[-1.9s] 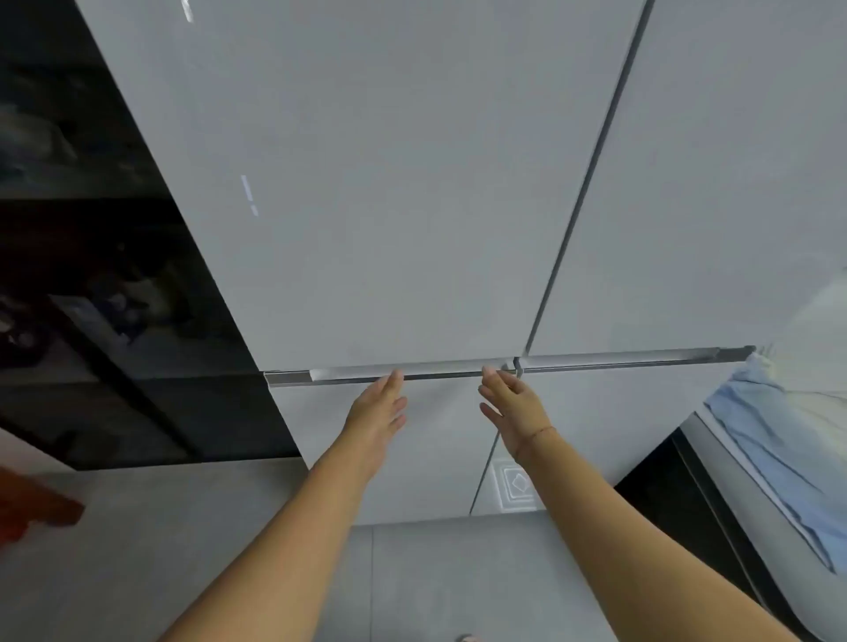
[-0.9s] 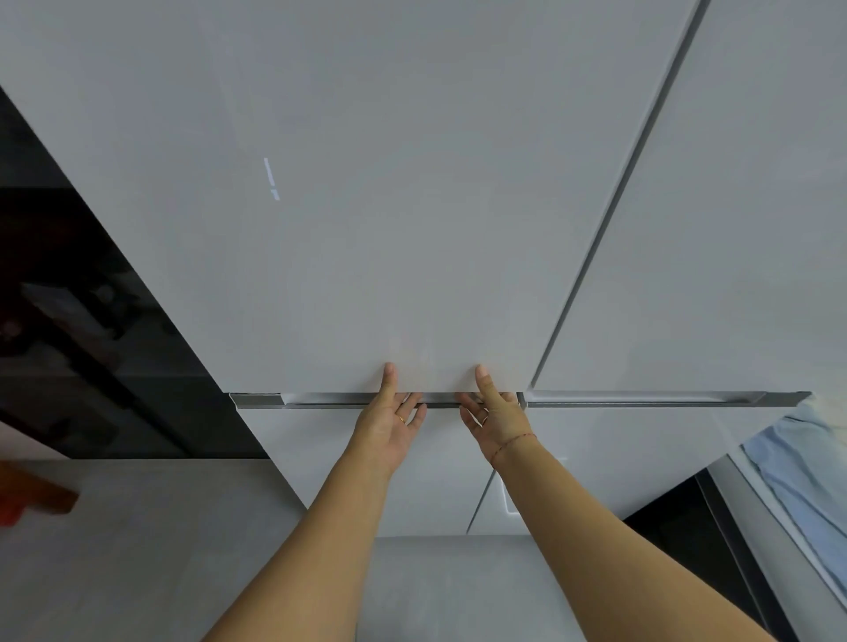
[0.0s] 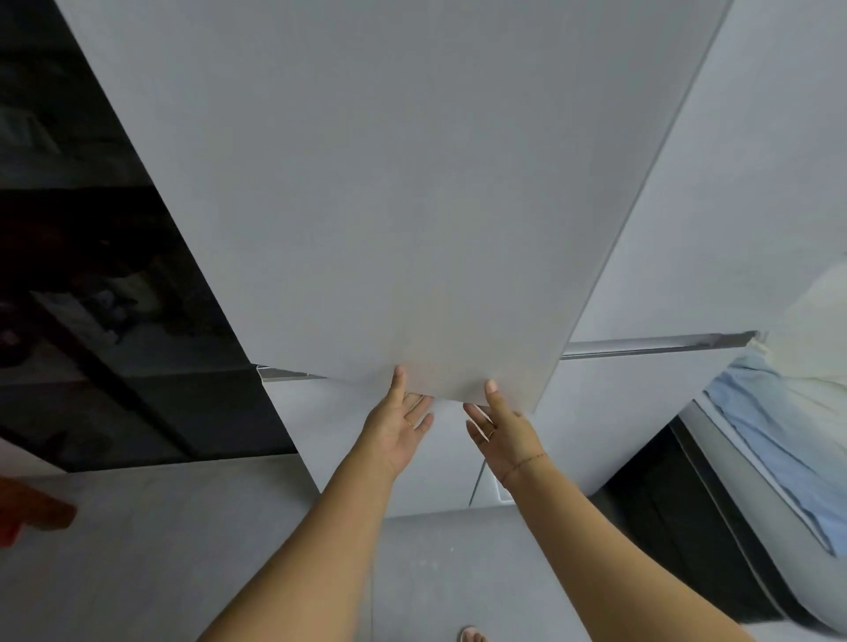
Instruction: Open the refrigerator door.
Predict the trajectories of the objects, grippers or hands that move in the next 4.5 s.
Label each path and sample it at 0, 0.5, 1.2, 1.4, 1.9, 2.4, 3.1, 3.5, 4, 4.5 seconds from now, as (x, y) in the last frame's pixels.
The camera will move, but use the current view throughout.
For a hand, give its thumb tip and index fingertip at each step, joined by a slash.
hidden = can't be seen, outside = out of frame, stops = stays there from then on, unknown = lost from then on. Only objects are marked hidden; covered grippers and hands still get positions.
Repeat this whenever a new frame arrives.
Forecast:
white fridge door with red-capped bottles: (404, 192) (398, 209) (337, 276) (324, 270) outside outside outside outside outside (227, 321)
left hand: (405, 365)/(422, 372) (474, 456)/(393, 419) (435, 627)/(347, 551) outside/(294, 623) outside outside outside outside outside (300, 502)/(298, 501)
right hand: (485, 382)/(479, 390) (537, 464)/(498, 462) (472, 611)/(446, 559) (452, 589)/(416, 571) outside outside outside outside outside/(78, 639) (389, 463)/(388, 457)

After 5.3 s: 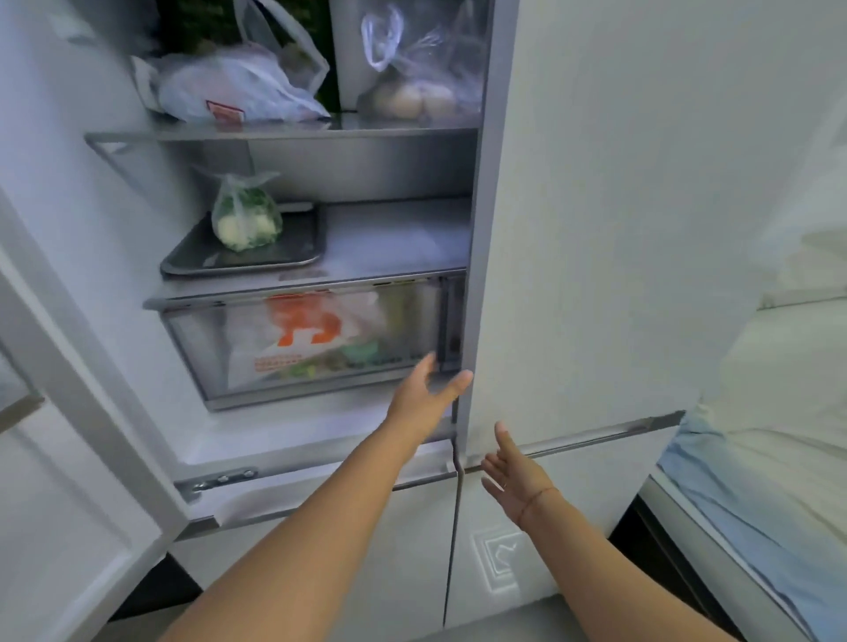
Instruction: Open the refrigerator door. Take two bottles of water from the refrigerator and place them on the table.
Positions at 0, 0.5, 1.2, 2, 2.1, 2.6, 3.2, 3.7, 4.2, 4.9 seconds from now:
white fridge door with snack shelf: (629, 218) (614, 236) (694, 311) outside outside outside outside outside outside outside
left hand: (471, 370)/(433, 348) (500, 372)/(471, 354) (556, 465)/(577, 473) (817, 517)/(782, 482) outside/(831, 473) outside outside outside outside outside
right hand: (493, 424)/(487, 445) (501, 419)/(490, 442) (615, 527)/(631, 518) outside outside outside outside outside outside outside

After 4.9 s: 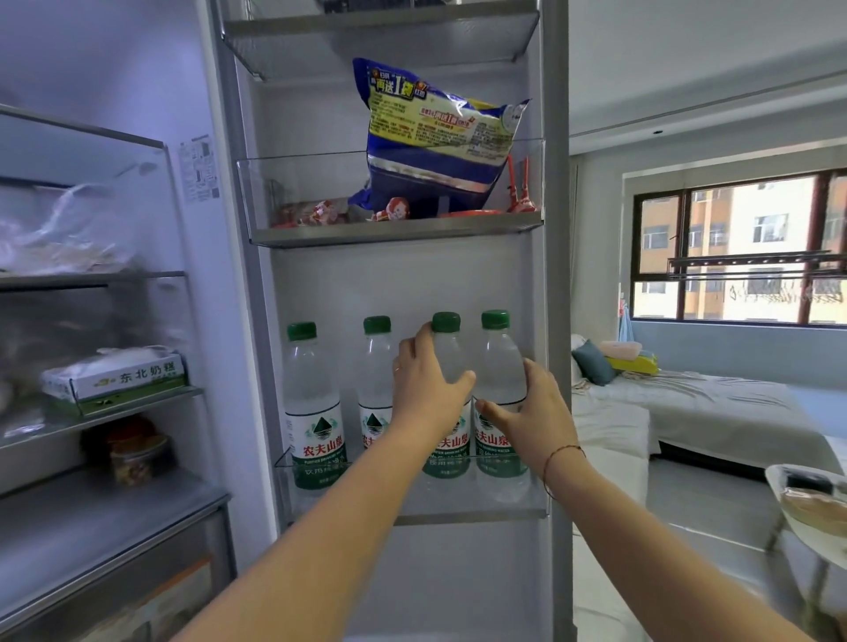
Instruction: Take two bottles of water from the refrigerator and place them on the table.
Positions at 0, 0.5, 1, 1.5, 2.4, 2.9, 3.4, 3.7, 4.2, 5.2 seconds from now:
green-capped water bottle: (449, 404) (445, 405) (437, 375) (332, 398) hidden hidden hidden hidden hidden hidden
green-capped water bottle: (500, 404) (499, 408) (504, 373) (431, 384) hidden hidden hidden hidden hidden hidden
left hand: (470, 366)/(434, 317) (474, 411)/(425, 368) (476, 380)/(429, 340) (384, 414)/(310, 354) unknown
right hand: (476, 398)/(513, 358) (472, 421)/(505, 387) (476, 397)/(515, 350) (398, 424)/(440, 351) unknown

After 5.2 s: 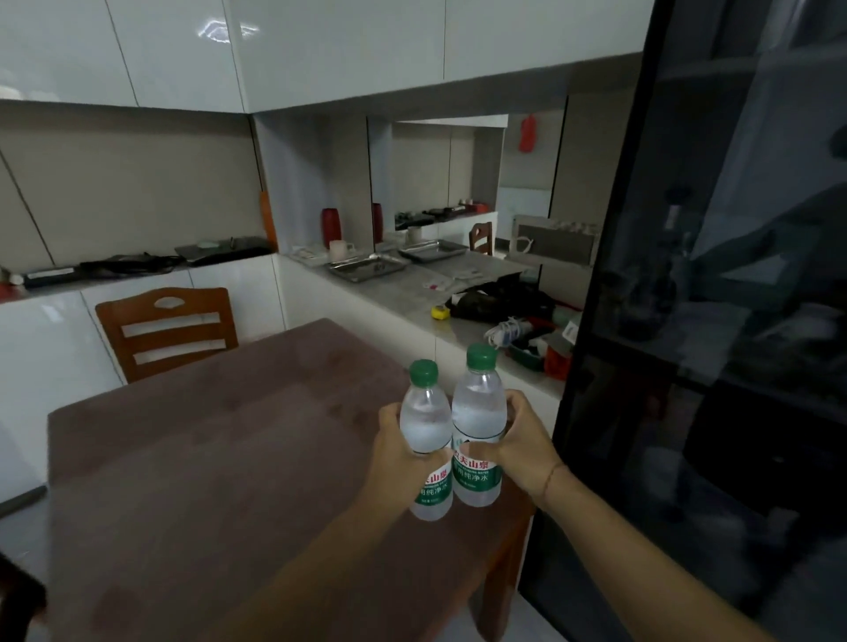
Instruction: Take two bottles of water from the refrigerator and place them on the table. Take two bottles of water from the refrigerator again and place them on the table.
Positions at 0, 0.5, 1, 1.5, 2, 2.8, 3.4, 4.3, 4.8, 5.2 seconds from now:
green-capped water bottle: (426, 441) (418, 375) stops
green-capped water bottle: (478, 428) (453, 368) (438, 366) stops
left hand: (446, 449)/(417, 418) (435, 375)/(409, 353) (425, 366)/(414, 343) (427, 370)/(409, 352) (426, 373)/(415, 354) (450, 408)/(435, 385) (533, 523)/(515, 466) outside unknown
right hand: (459, 448)/(484, 403) (441, 374)/(456, 348) (430, 368)/(437, 347) (429, 374)/(435, 352) (431, 377)/(437, 356) (471, 413)/(499, 383) (566, 541)/(620, 498) unknown

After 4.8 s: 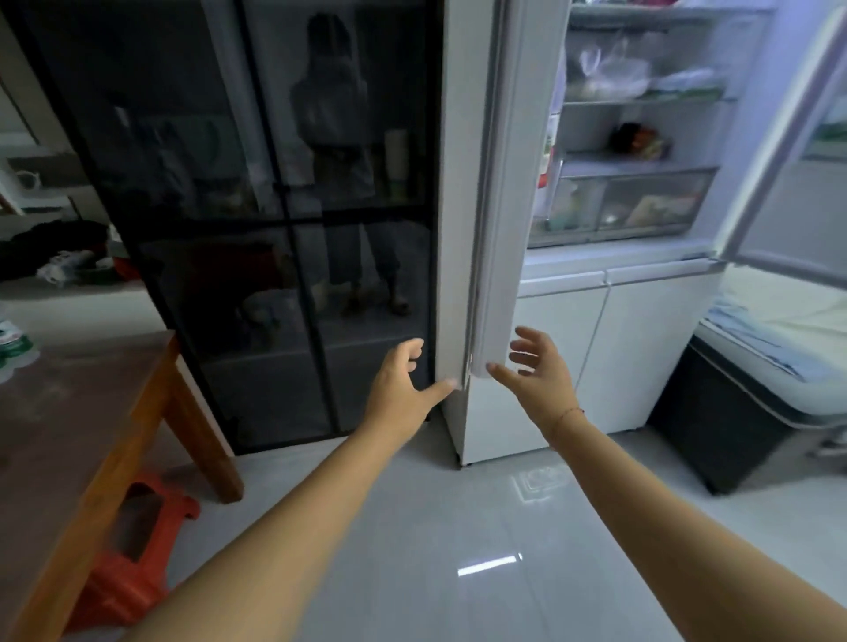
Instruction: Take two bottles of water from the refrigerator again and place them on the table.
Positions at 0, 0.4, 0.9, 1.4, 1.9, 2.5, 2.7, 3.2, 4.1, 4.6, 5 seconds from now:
green-capped water bottle: hidden outside outside outside outside outside outside outside (672, 229) (602, 346) (456, 388)
green-capped water bottle: hidden outside outside outside outside outside outside outside (702, 214) (629, 314) (488, 346)
left hand: (453, 380)/(423, 340) (619, 318)/(584, 285) (725, 250)/(692, 226) (766, 182)/(745, 163) outside/(828, 96) outside outside outside (700, 233)/(657, 216) (623, 343)/(580, 314) (481, 377)/(431, 351)
right hand: (486, 362)/(514, 328) (633, 313)/(654, 285) (749, 247)/(768, 225) (800, 175)/(828, 159) outside outside outside outside (700, 235)/(685, 199) (634, 339)/(604, 291) (489, 377)/(464, 320)

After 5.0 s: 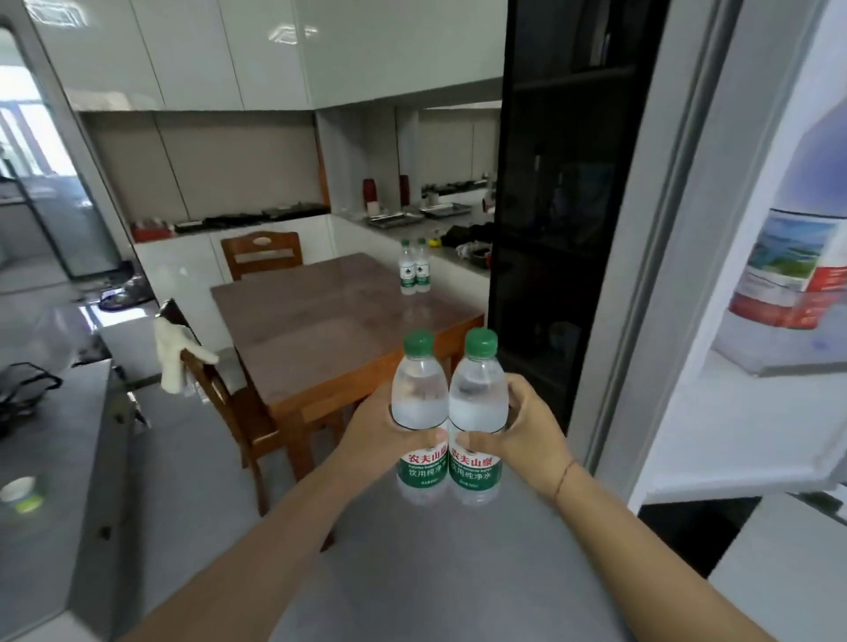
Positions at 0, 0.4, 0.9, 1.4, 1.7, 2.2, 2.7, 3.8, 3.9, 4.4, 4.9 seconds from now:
green-capped water bottle: (420, 417) (397, 353) (382, 300) (393, 264) (411, 263) (418, 265) (417, 268) stops
green-capped water bottle: (476, 417) (440, 346) (410, 299) (418, 268) (431, 258) (434, 264) stops
left hand: (451, 434)/(433, 380) (417, 359)/(403, 329) (391, 301)/(386, 281) (403, 266)/(405, 248) (420, 261)/(411, 250) (425, 262)/(421, 253) (424, 265)/(420, 253) (427, 279)/(419, 274) (429, 279)/(420, 277) (423, 283)/(420, 274) (418, 291)/(419, 278)
right hand: (457, 440)/(479, 382) (422, 359)/(437, 321) (398, 305)/(412, 282) (407, 271)/(420, 254) (421, 260)/(431, 246) (427, 265)/(433, 254) (426, 269)/(433, 258) (433, 266)/(445, 258) (434, 266)/(445, 258) (439, 275)/(450, 267) (425, 285)/(446, 271)

